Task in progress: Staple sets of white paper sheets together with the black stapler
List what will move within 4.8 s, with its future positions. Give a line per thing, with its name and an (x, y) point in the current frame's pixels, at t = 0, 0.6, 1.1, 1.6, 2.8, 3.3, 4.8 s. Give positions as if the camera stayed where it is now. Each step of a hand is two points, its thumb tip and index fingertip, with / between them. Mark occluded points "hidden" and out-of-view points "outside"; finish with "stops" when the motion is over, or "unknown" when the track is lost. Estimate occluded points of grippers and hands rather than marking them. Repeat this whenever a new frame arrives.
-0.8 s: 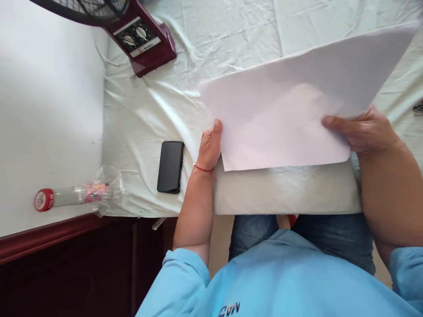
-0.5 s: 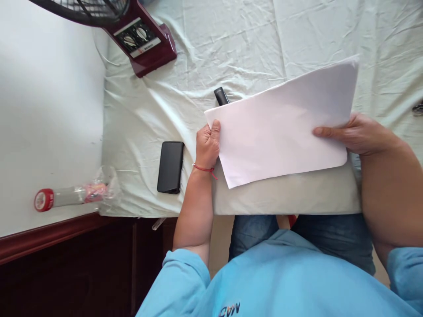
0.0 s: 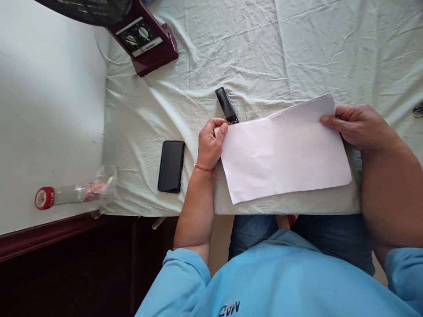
stack of white paper sheets: (284, 153) (294, 150) (292, 144) (291, 139) (296, 139) (296, 140) (289, 132)
black stapler: (227, 105) (227, 105) (227, 105) (227, 105) (226, 105) (227, 106) (220, 97)
left hand: (230, 123)/(226, 125) (234, 131)/(237, 136) (227, 127)/(227, 126) (231, 125)/(227, 131) (235, 126)/(232, 110) (232, 123)/(235, 116) (228, 126)/(219, 136)
right hand: (314, 122)/(313, 123) (322, 111)/(325, 118) (328, 101)/(333, 110) (334, 100)/(340, 109) (338, 97)/(344, 107) (335, 98)/(341, 107) (343, 102)/(344, 105)

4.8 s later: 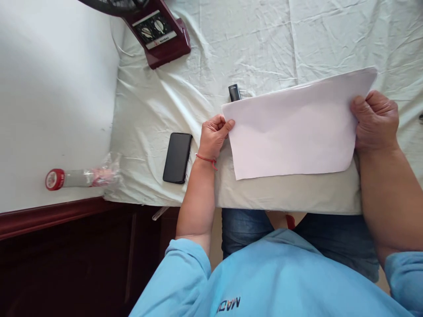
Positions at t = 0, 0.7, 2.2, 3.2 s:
stack of white paper sheets: (295, 129) (298, 112) (300, 101) (300, 107)
left hand: (237, 120)/(226, 130) (241, 120)/(232, 130) (244, 125)/(229, 136) (222, 109)/(230, 130)
right hand: (352, 103)/(351, 107) (345, 103)/(349, 99) (350, 99)/(347, 94) (346, 99)/(358, 114)

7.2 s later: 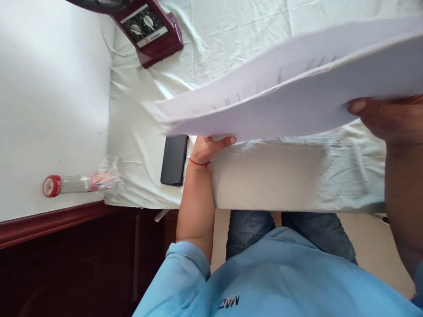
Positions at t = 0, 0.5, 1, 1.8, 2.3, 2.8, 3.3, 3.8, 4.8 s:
stack of white paper sheets: (294, 95) (298, 127) (296, 116) (305, 138) (302, 139) (302, 136) (304, 138) (302, 143) (302, 105)
black stapler: (233, 99) (233, 99) (233, 99) (233, 99) (233, 99) (233, 99) (234, 99) (228, 88) (228, 88)
left hand: (236, 138)/(230, 126) (243, 140)/(243, 139) (232, 118)/(234, 126) (237, 123)/(235, 126) (232, 121)/(231, 119) (229, 115)/(230, 105) (228, 123)/(238, 110) (225, 111)/(222, 102) (241, 123)/(228, 135)

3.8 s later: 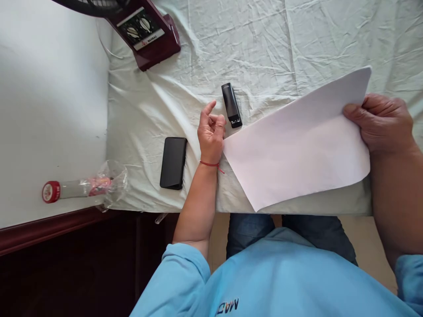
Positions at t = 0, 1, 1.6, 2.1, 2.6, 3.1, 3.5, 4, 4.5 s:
stack of white paper sheets: (301, 145) (300, 109) (304, 94) (305, 95) (307, 89) (305, 94) (309, 83) (309, 83) (307, 86)
left hand: (222, 116)/(220, 105) (239, 127)/(226, 139) (238, 124)/(227, 138) (240, 124)/(226, 141) (241, 126)/(226, 143) (240, 123)/(224, 138) (248, 140)/(242, 134) (243, 130)/(232, 142) (236, 124)/(230, 139)
right hand: (342, 111)/(340, 107) (357, 101)/(355, 91) (348, 102)/(352, 90) (350, 100)/(352, 92) (352, 99)/(355, 89) (350, 103)/(351, 93) (359, 97)/(361, 91) (359, 97)/(360, 91) (354, 100)/(357, 97)

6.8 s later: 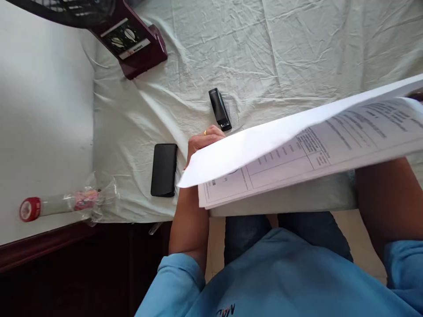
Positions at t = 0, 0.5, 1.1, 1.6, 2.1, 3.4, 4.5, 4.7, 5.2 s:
stack of white paper sheets: (301, 144) (299, 151) (284, 95) (283, 111) (280, 116) (278, 103) (291, 125) (289, 133) (288, 138)
left hand: (228, 149)/(232, 150) (228, 147)/(230, 147) (233, 141)/(227, 128) (222, 131)/(228, 129) (225, 130)/(222, 120) (219, 141)/(215, 126) (220, 124)/(220, 134) (223, 128)/(218, 119) (229, 137)/(222, 124)

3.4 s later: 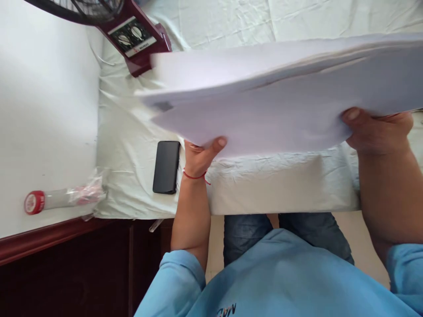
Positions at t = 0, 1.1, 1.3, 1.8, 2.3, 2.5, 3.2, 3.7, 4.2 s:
stack of white paper sheets: (284, 101) (295, 125) (293, 133) (292, 138) (288, 140) (288, 141) (295, 142) (300, 138) (300, 138)
left hand: (223, 139)/(219, 124) (224, 122)/(224, 132) (227, 126)/(222, 117) (233, 136)/(225, 123) (230, 132)/(225, 125) (231, 133)/(225, 126) (225, 129)/(224, 128) (228, 125)/(219, 116) (231, 123)/(232, 109)
right hand: (349, 119)/(359, 70) (324, 115)/(329, 111) (317, 122)/(320, 122) (316, 124)/(320, 128) (314, 119)/(317, 124) (319, 112)/(317, 115) (326, 112)/(326, 116) (332, 110)/(330, 111) (331, 110)/(329, 112)

